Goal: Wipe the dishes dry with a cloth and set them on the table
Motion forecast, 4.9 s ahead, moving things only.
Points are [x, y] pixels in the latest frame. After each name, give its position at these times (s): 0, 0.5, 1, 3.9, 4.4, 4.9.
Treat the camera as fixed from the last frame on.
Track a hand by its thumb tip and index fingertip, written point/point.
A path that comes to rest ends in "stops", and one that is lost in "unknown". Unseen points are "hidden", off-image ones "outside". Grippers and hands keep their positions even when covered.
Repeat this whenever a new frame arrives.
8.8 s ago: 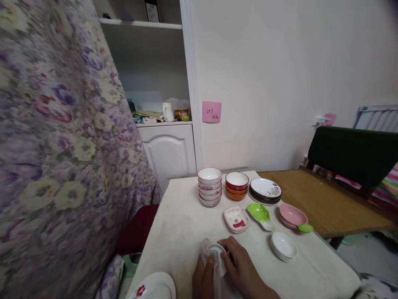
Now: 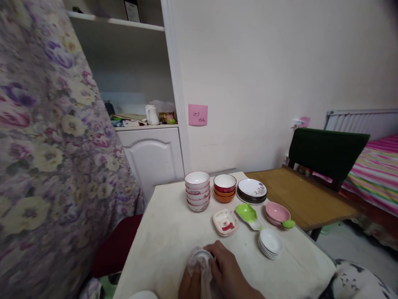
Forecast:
small white dish: [203, 260] [211, 269] [213, 276] [209, 268] [212, 271] [219, 275]
thin whitish cloth: [201, 269] [204, 270] [206, 271] hidden hidden [212, 275]
right hand: [213, 260]/[204, 253] [216, 265]/[206, 263] [216, 268]/[205, 261] [220, 268]/[213, 258] [220, 267]/[213, 259] [222, 264]/[215, 261]

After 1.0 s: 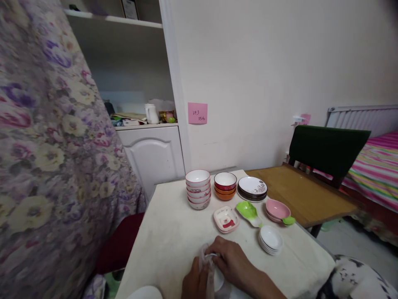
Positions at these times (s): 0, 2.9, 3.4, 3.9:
small white dish: [215, 272] [210, 264] [213, 267] [220, 271]
right hand: [217, 264]/[206, 258] [221, 264]/[215, 255] [221, 264]/[214, 256] [223, 261]/[217, 258]

